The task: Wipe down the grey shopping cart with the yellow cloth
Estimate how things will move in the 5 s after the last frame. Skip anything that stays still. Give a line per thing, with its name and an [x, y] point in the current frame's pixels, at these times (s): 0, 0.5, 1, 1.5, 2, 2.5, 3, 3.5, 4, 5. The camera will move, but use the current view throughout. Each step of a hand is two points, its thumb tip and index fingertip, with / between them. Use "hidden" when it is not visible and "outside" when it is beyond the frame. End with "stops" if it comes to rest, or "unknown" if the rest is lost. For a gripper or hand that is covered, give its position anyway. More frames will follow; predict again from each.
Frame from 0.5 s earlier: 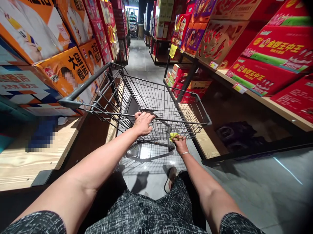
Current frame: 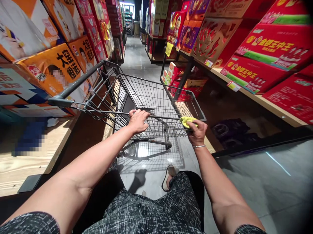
grey wire shopping cart: [146, 108] [145, 107] [144, 106] [144, 107] [144, 108] [148, 110] [150, 105] [151, 104] [153, 107] [154, 110]
yellow cloth: [187, 122] [177, 137] [206, 115] [190, 121] [195, 128] [198, 131] [185, 128] [169, 147] [168, 136] [150, 161]
left hand: [145, 124]/[149, 118] [146, 123]/[150, 117] [147, 123]/[150, 117] [148, 124]/[149, 118] [150, 127]/[154, 116] [151, 124]/[156, 117] [155, 121]/[160, 111] [164, 123]/[166, 117] [163, 125]/[160, 120] [160, 133]/[161, 134]
right hand: [190, 129]/[185, 123] [179, 143]/[176, 138] [204, 124]/[204, 117] [194, 125]/[189, 121] [200, 131]/[195, 127] [202, 136]/[198, 130] [189, 137]/[183, 128] [166, 151]/[163, 151] [171, 150]/[162, 144] [156, 166]/[149, 164]

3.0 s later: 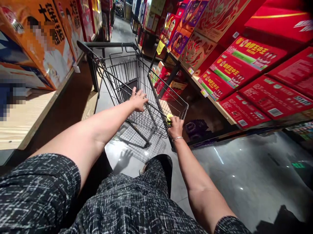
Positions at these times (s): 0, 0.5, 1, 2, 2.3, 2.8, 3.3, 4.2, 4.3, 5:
grey wire shopping cart: [143, 94] [144, 94] [146, 97] [148, 99] [149, 100] [148, 102] [149, 103] stops
yellow cloth: [170, 118] [154, 135] [157, 123] [136, 145] [144, 131] [180, 128] [146, 132] [140, 131] [148, 128] [144, 136]
left hand: [146, 110]/[151, 101] [154, 112]/[155, 108] [153, 113]/[150, 109] [150, 120]/[150, 122] [146, 121]/[144, 122] [138, 123]/[140, 122] [136, 128]/[138, 130] [127, 121]/[128, 123] [127, 121]/[127, 123] [126, 120]/[124, 123]
right hand: [172, 126]/[168, 118] [150, 138]/[147, 138] [157, 134]/[151, 129] [142, 149]/[136, 148] [148, 139]/[142, 136] [179, 138]/[178, 129] [146, 140]/[140, 138] [141, 140]/[135, 136] [145, 139]/[139, 134] [144, 144]/[140, 140]

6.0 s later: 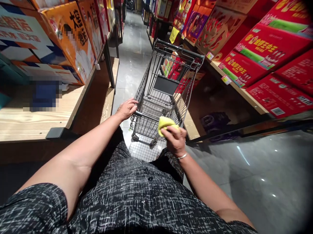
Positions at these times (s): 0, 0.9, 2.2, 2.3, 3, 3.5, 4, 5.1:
grey wire shopping cart: [164, 93] [160, 94] [158, 93] [158, 93] [157, 90] [157, 91] [153, 91] [154, 89]
yellow cloth: [166, 124] [149, 120] [158, 117] [159, 111] [167, 98] [147, 103] [129, 125] [137, 122]
left hand: [136, 107]/[136, 110] [130, 109]/[131, 110] [136, 110]/[137, 111] [137, 111]/[141, 111] [135, 111]/[130, 115] [127, 106]/[124, 110] [126, 105]/[123, 110] [132, 110]/[134, 107]
right hand: [166, 135]/[160, 130] [155, 125]/[148, 122] [161, 123]/[156, 119] [163, 121]/[157, 114] [171, 105]/[166, 100] [148, 113]/[145, 106] [130, 131]/[125, 131] [138, 127]/[133, 127]

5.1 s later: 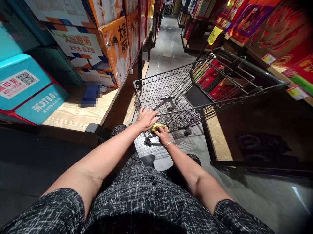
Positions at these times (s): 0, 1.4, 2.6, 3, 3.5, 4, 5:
grey wire shopping cart: [185, 98] [187, 95] [177, 96] [180, 94] stops
yellow cloth: [158, 128] [194, 97] [159, 111] [169, 103] [157, 119] [182, 103] [210, 97]
left hand: [157, 117]/[158, 114] [143, 106]/[144, 107] [144, 99]/[142, 102] [152, 102]/[154, 98] [154, 104]/[155, 100] [153, 100]/[153, 99] [154, 101]/[157, 96]
right hand: [158, 133]/[153, 133] [195, 105]/[191, 100] [161, 115]/[157, 114] [167, 109]/[164, 108] [159, 122]/[155, 122] [179, 110]/[176, 107] [206, 103]/[205, 101]

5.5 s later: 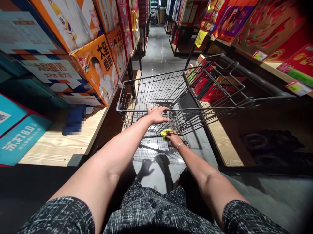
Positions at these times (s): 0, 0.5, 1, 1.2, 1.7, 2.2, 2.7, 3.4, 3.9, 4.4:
grey wire shopping cart: [174, 104] [173, 107] [176, 111] [174, 109] [173, 111] [174, 112] [176, 111] [173, 109] [173, 112] [170, 111]
yellow cloth: [166, 133] [167, 125] [169, 112] [200, 116] [190, 128] [173, 139] [240, 131] [208, 135] [276, 130] [287, 130]
left hand: [169, 120]/[169, 111] [165, 120]/[169, 113] [164, 116]/[163, 117] [161, 113]/[159, 115] [180, 119]/[181, 117] [178, 119]/[180, 117] [179, 119]/[180, 117] [168, 120]/[178, 115] [171, 120]/[175, 117] [169, 119]/[172, 116]

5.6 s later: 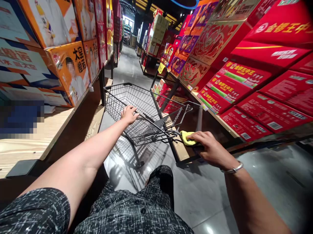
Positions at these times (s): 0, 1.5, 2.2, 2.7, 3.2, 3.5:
grey wire shopping cart: [144, 118] [147, 122] [151, 122] [150, 120] [152, 122] [154, 121]
yellow cloth: [188, 137] [157, 115] [192, 126] [178, 124] [151, 137] [190, 136]
left hand: [139, 114]/[138, 110] [148, 124]/[148, 122] [146, 124]/[148, 121] [146, 123]/[148, 120] [141, 122]/[143, 120] [137, 120]/[138, 119]
right hand: [197, 147]/[186, 139] [163, 116]/[158, 114] [199, 130]/[192, 128] [180, 132]/[175, 123] [150, 148]/[146, 144] [187, 145]/[185, 142]

